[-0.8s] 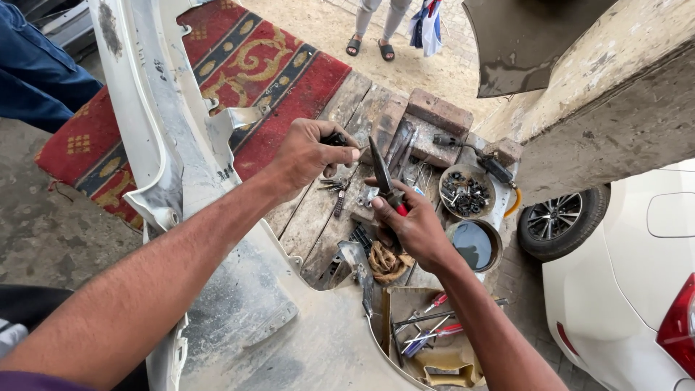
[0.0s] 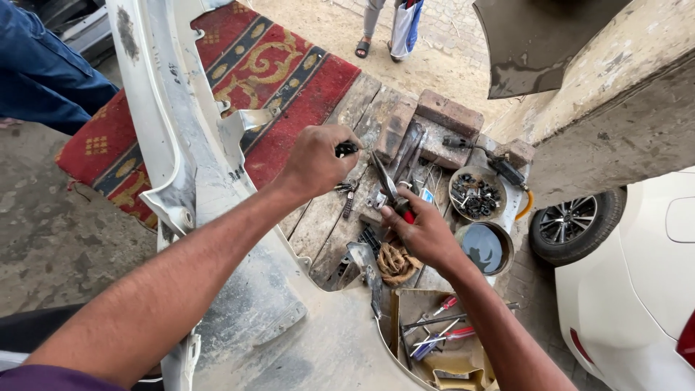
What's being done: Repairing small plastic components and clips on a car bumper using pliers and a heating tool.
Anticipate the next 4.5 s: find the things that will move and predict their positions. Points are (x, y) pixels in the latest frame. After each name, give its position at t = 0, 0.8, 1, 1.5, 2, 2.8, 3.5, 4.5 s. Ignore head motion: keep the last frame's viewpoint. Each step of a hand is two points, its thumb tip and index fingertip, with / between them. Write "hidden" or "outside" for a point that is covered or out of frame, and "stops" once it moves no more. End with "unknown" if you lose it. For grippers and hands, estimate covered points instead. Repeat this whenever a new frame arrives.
red-handled needle-nose pliers: (391, 193) (385, 192) (386, 191) (385, 192) (389, 191) (420, 188) (405, 198) (409, 192)
small black plastic component: (346, 149) (347, 152) (350, 155) (349, 156) (344, 146) (349, 160) (348, 166) (358, 161)
left hand: (355, 155)/(360, 150) (354, 160)/(355, 158) (351, 159)/(351, 158) (351, 157)/(349, 159) (359, 160)/(359, 156) (361, 161)/(375, 155) (354, 160)/(376, 147) (371, 178)/(381, 140)
right hand: (385, 211)/(388, 195) (377, 207)/(377, 197) (379, 208)/(382, 197) (378, 209)/(390, 196) (381, 208)/(380, 199) (424, 213)/(415, 204) (400, 222)/(394, 213) (404, 214)/(403, 212)

